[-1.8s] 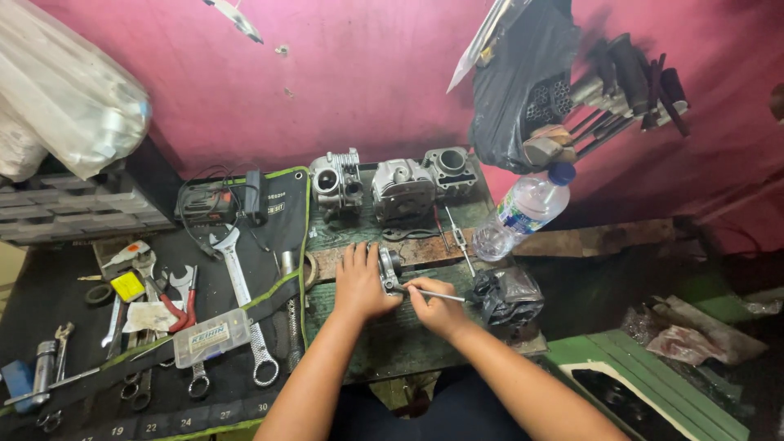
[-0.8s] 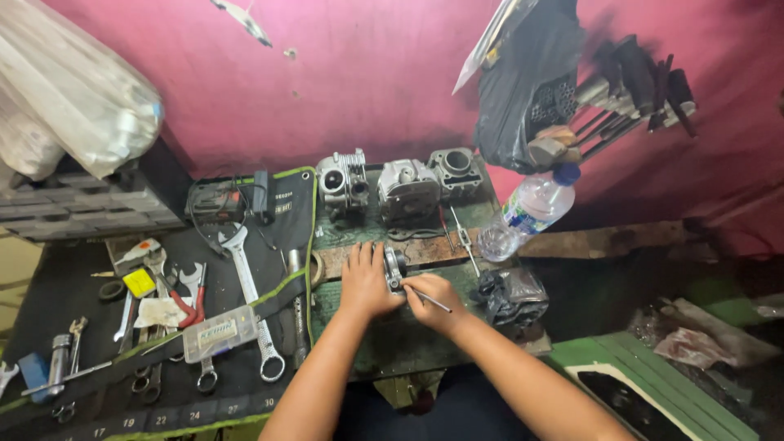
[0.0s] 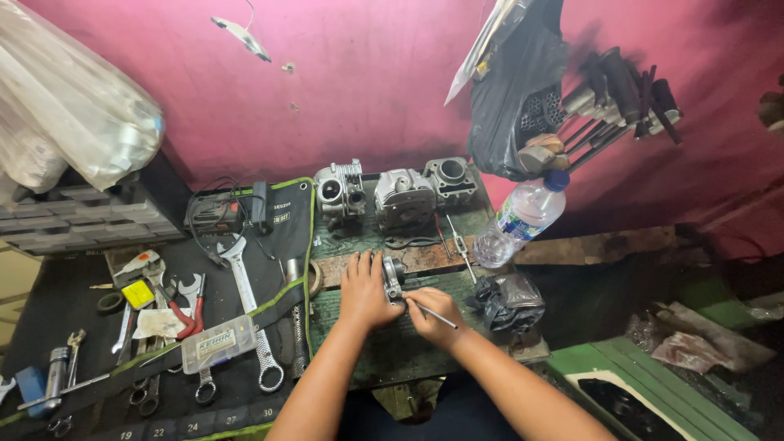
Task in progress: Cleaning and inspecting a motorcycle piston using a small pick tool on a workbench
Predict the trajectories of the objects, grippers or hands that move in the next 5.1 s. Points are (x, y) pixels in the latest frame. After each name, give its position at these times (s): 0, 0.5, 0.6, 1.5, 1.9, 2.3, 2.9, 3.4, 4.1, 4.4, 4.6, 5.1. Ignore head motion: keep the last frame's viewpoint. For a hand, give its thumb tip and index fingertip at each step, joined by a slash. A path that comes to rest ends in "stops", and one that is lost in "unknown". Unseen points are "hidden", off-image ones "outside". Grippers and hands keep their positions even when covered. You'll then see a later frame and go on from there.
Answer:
thin metal pick tool: (431, 312) (432, 307) (432, 305) (429, 300) (429, 293) (415, 274) (420, 274) (414, 293) (417, 284) (406, 287) (410, 285) (404, 291)
right hand: (409, 299)/(403, 297) (409, 299)/(404, 297) (408, 297)/(404, 295) (408, 290)/(401, 289) (406, 287)/(400, 285) (393, 279)/(394, 279) (397, 272)/(393, 270) (392, 280)/(386, 275) (397, 275)/(391, 268) (388, 276)/(383, 271) (390, 274)/(386, 269) (388, 280)/(383, 280)

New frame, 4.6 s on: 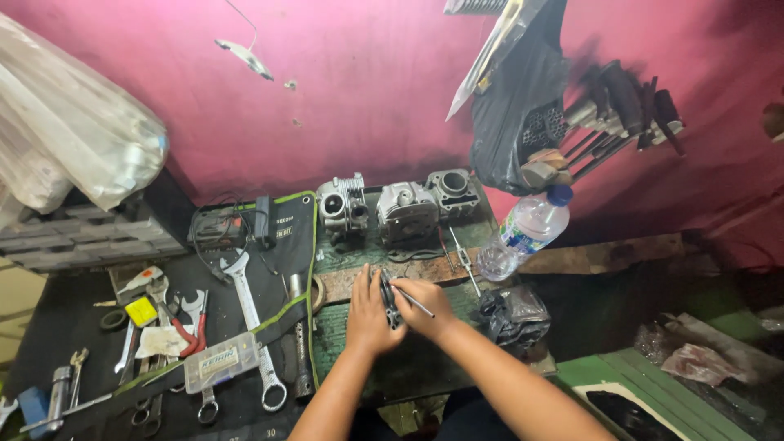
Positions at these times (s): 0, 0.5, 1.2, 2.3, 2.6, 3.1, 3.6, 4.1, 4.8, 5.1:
right hand: (393, 289)/(389, 284) (391, 296)/(386, 295) (397, 299)/(393, 298) (397, 304)/(393, 302) (400, 307)/(397, 308) (396, 304)/(392, 302) (397, 304)/(393, 301) (398, 303)/(393, 303) (396, 303)/(389, 303) (399, 308)/(394, 309)

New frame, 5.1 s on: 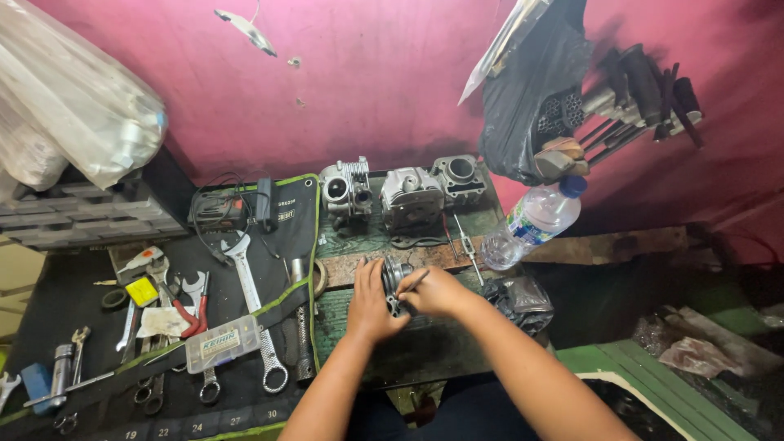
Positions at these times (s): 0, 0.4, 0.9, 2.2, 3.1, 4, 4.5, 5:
thin metal pick tool: (414, 283) (412, 282) (421, 274) (422, 279) (419, 301) (419, 298) (419, 288) (416, 285)

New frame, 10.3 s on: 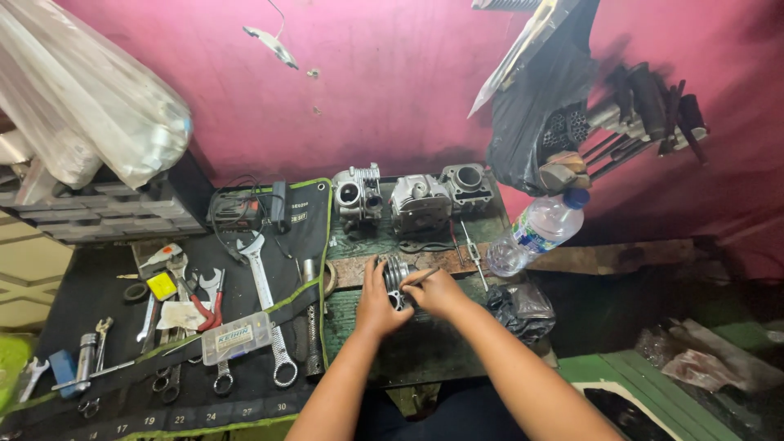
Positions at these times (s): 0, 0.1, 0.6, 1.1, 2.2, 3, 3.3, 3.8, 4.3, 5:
thin metal pick tool: (420, 277) (418, 285) (435, 275) (423, 270) (429, 274) (426, 273) (425, 275) (428, 272) (438, 272) (434, 282)
right hand: (404, 288)/(401, 286) (403, 288)/(400, 286) (415, 280)/(414, 276) (409, 286)/(407, 284) (411, 290)/(410, 288) (410, 283)/(408, 281) (407, 290)/(406, 288) (409, 286)/(409, 283) (415, 287)/(413, 285) (408, 280)/(404, 277)

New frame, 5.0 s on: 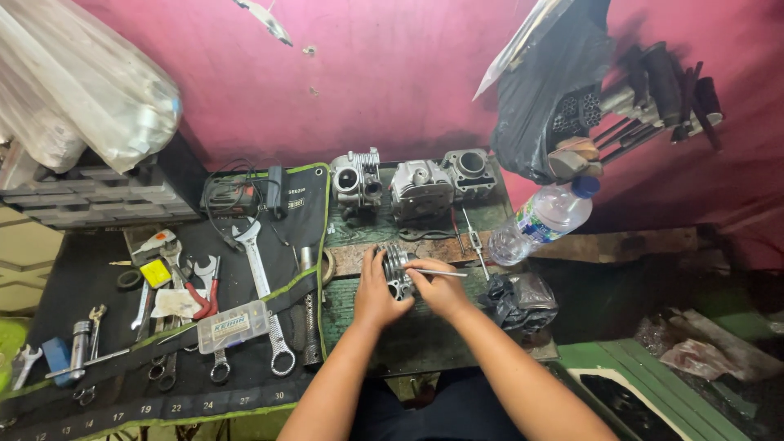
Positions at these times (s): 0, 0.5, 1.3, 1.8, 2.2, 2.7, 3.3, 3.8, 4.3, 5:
thin metal pick tool: (435, 272) (433, 273) (422, 285) (431, 278) (427, 280) (426, 280) (425, 285) (428, 275) (430, 282) (426, 276)
right hand: (408, 270)/(404, 266) (411, 273)/(408, 269) (402, 271)/(399, 270) (410, 284)/(408, 285) (406, 281)/(404, 280) stops

